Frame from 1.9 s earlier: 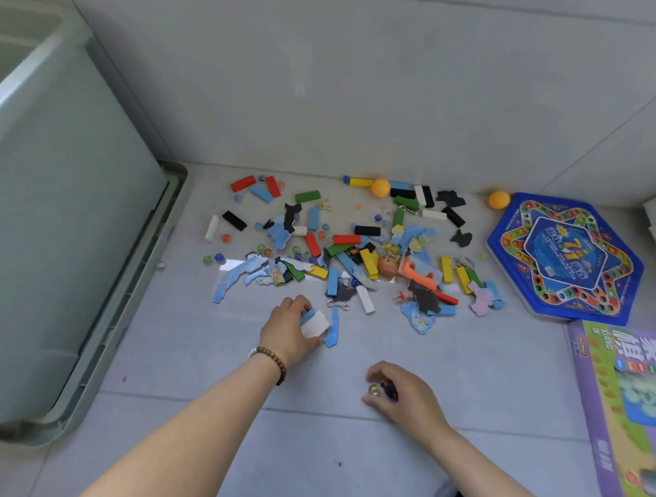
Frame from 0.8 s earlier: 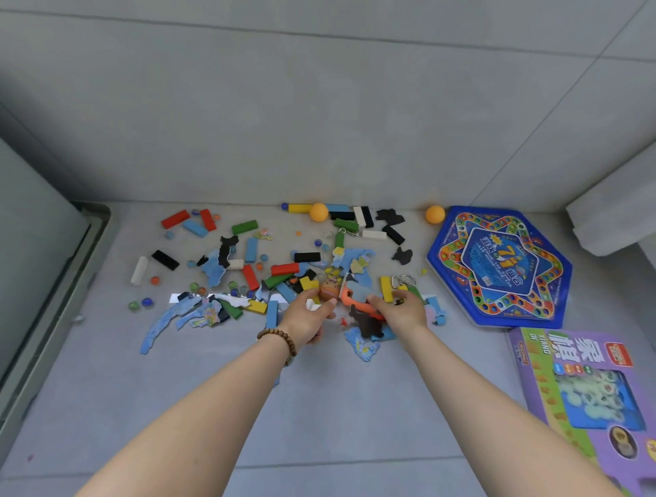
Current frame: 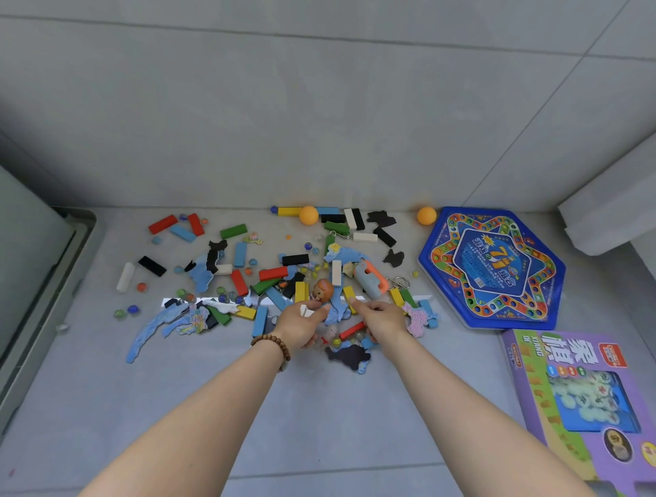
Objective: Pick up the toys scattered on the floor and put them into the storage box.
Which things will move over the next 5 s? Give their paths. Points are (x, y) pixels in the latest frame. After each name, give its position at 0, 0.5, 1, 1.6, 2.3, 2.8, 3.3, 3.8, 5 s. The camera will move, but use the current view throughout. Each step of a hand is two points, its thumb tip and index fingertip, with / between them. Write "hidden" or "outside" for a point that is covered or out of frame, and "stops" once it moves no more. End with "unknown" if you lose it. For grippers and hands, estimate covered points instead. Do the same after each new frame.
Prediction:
white and blue blocks: (306, 310) (303, 317) (211, 265) outside hidden hidden hidden hidden hidden
handful of marbles and small dark toys: (373, 311) (367, 315) (292, 305) outside hidden hidden hidden hidden hidden
light blue puzzle piece: (339, 303) (344, 294) (230, 234) outside hidden hidden hidden hidden hidden
green marble: (119, 314) (119, 314) (119, 314) (119, 314) (119, 314) (119, 314) (124, 316) (134, 315) hidden
dark blue marble: (133, 309) (133, 309) (133, 309) (133, 309) (133, 309) (133, 309) (140, 309) hidden (180, 338)
red block: (352, 331) (339, 338) stops
left hand: (327, 302)/(325, 302) (325, 309)/(327, 316) (256, 250)/(234, 273) outside outside (66, 317)/(59, 304) (59, 340)/(48, 321) (61, 345)/(69, 340) (172, 314)/(188, 319)
right hand: (349, 296)/(360, 314) (344, 311)/(351, 323) (249, 274)/(259, 289) outside (61, 188)/(73, 160) (129, 296)/(124, 280) (123, 322)/(112, 316) (132, 319)/(125, 314) (211, 311)/(211, 293)

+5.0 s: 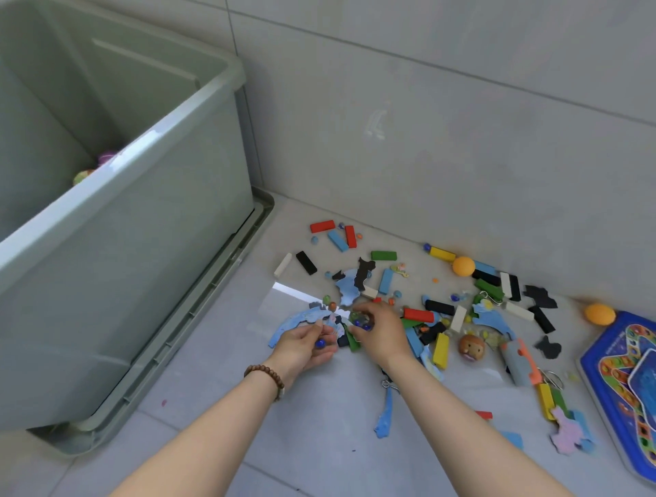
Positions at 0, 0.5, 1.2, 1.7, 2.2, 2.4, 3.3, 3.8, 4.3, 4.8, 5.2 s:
bunch of long blue puzzle pieces: (302, 321) (302, 321) (302, 321) (302, 321) (302, 321) (302, 321) (302, 321) (313, 320) (314, 336) (313, 333) (309, 339)
green block: (352, 339) (352, 339) (352, 339) (352, 339) (352, 339) (352, 339) (352, 339) (344, 351) (343, 353) (275, 330) (275, 337)
yellow block: (375, 346) (375, 346) (375, 346) (375, 346) (375, 346) (375, 346) (375, 346) (355, 352) (351, 357) (288, 350) (283, 362)
left hand: (322, 319)/(333, 329) (324, 338)/(327, 334) (325, 336)/(326, 331) (166, 141)/(174, 188) outside outside (282, 293)/(271, 272) (301, 323)/(297, 312) (301, 338)/(297, 328) (287, 316)/(306, 325) (291, 332)/(303, 339)
right hand: (348, 327)/(351, 308) (339, 331)/(338, 317) (339, 327)/(340, 318) (257, 169)/(254, 158) outside/(10, 234) (9, 236)/(8, 195) (358, 324)/(369, 298) (327, 359)/(341, 333) (331, 359)/(340, 336) (327, 321)/(341, 307) (316, 334)/(333, 321)

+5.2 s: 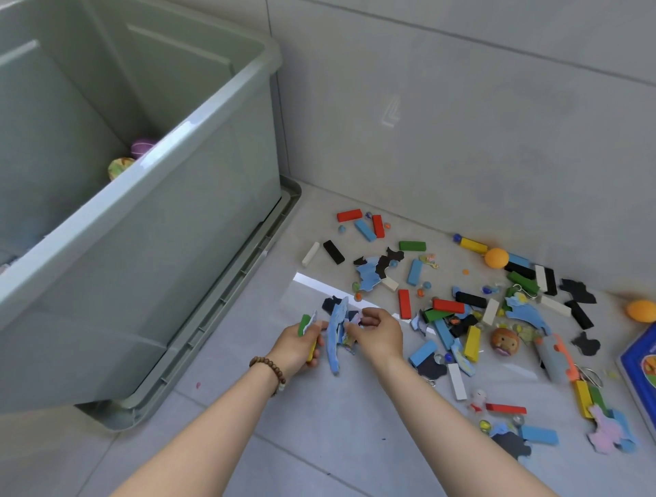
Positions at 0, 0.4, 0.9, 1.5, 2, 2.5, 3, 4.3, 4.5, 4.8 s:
bunch of long blue puzzle pieces: (337, 328) (332, 324) (332, 258) (28, 184) hidden hidden hidden hidden hidden hidden
green block: (304, 325) (309, 327) (296, 247) outside hidden hidden hidden hidden hidden hidden
white block: (311, 254) (311, 254) (311, 254) (311, 254) (311, 254) (311, 254) hidden (321, 262) (329, 257) (310, 183)
black block: (334, 251) (334, 251) (334, 251) (334, 251) (334, 251) (334, 251) (334, 251) (329, 262) (335, 255) (321, 179)
bunch of blue and black puzzle pieces: (374, 270) (374, 270) (374, 270) (374, 270) (374, 270) (374, 270) (374, 270) (374, 258) (381, 255) (387, 183)
left hand: (320, 321)/(332, 328) (327, 323)/(327, 338) (329, 247)/(319, 262) outside (144, 146)/(138, 126) (326, 259)/(306, 235) (337, 255)/(315, 234) (334, 263)/(324, 249) (340, 256)/(332, 246) (330, 177)/(328, 172)
right hand: (345, 323)/(360, 310) (338, 323)/(347, 319) (336, 256)/(342, 249) (23, 86)/(54, 85) (232, 165)/(231, 122) (414, 283)/(430, 257) (383, 269)/(389, 255) (368, 263)/(373, 254) (372, 255)/(376, 248) (375, 187)/(367, 174)

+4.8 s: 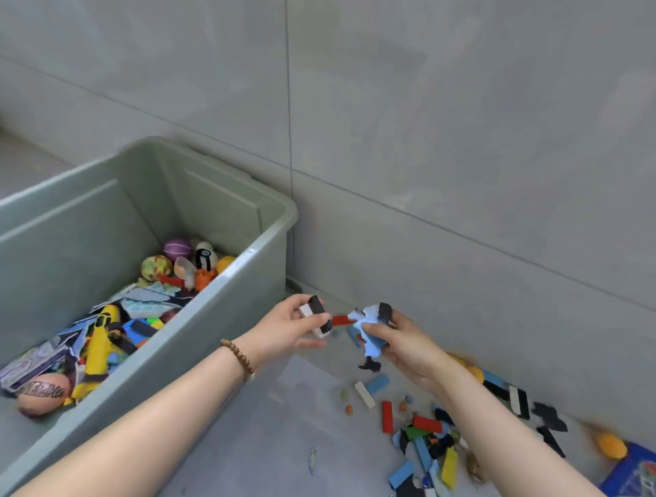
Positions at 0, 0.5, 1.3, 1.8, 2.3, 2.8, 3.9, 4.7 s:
white block: (311, 319) (58, 311) hidden hidden hidden hidden hidden hidden
black block: (320, 314) (69, 304) hidden hidden hidden hidden hidden hidden
bunch of blue and black puzzle pieces: (371, 326) (137, 273) hidden hidden hidden hidden hidden hidden
red block: (427, 424) (427, 424) (427, 424) (421, 419) (414, 415) (392, 414) stops
left hand: (327, 318)/(326, 308) (49, 304)/(53, 289) (320, 349)/(318, 327) (349, 416)/(350, 390) (342, 405)/(342, 403) (365, 393)/(389, 402) (396, 386)/(401, 404) (399, 392)/(403, 410)
right hand: (362, 325)/(356, 315) (143, 263)/(168, 242) (395, 368)/(398, 353) (403, 412)/(400, 395) (404, 414)/(398, 406) (375, 417)/(373, 402) (463, 406)/(462, 397) (491, 397)/(486, 389)

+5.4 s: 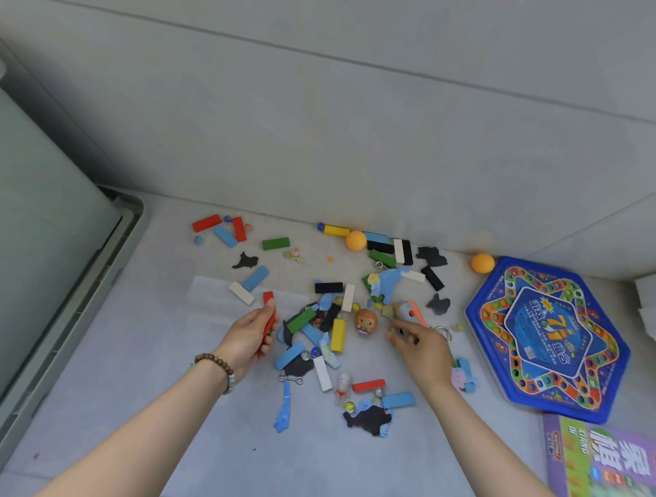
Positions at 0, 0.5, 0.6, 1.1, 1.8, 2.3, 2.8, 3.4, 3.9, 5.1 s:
brown toy head: (366, 322) (366, 322) (366, 322) (366, 322) (364, 321) (355, 288) outside outside hidden hidden
red block: (270, 325) (284, 328) (286, 328) (285, 331) (285, 333) (268, 301) (90, 343) outside stops
left hand: (273, 299)/(279, 317) (290, 302)/(294, 321) (292, 303)/(296, 322) (293, 305)/(297, 325) (292, 307)/(297, 325) (272, 275)/(277, 295) outside outside outside (184, 241)/(184, 240)
right hand: (389, 330)/(390, 317) (402, 332)/(405, 324) (404, 322)/(403, 326) (384, 311)/(384, 305) (354, 319)/(371, 311) (347, 285)/(344, 283) outside outside (133, 142)/(141, 115) (229, 240)/(236, 228)

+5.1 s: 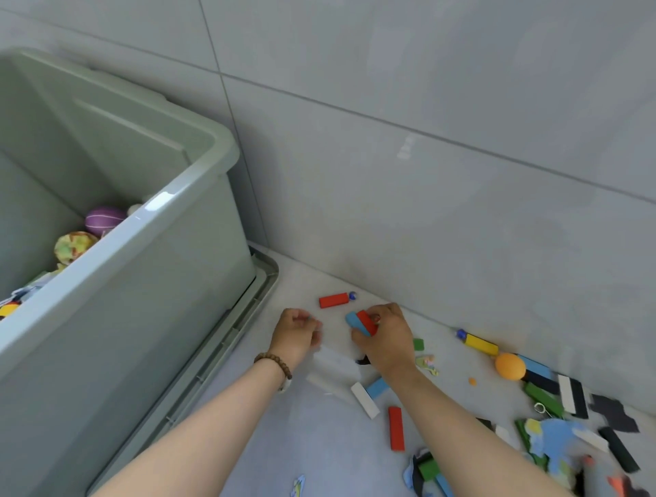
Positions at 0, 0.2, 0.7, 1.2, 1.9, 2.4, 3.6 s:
red block: (367, 322) (362, 321) hidden hidden outside hidden hidden
light blue block: (357, 324) (352, 319) (279, 336) (285, 333) hidden hidden hidden
red block: (334, 300) (334, 300) (334, 300) (360, 309) outside hidden hidden
left hand: (313, 319)/(312, 317) (317, 319)/(334, 327) (273, 301)/(290, 322) (283, 294)/(294, 324) outside outside (382, 414)/(363, 385)
right hand: (356, 327)/(364, 313) (350, 324)/(362, 312) (323, 309)/(324, 287) (353, 312)/(354, 307) outside (190, 200)/(195, 158) (394, 452)/(397, 404)

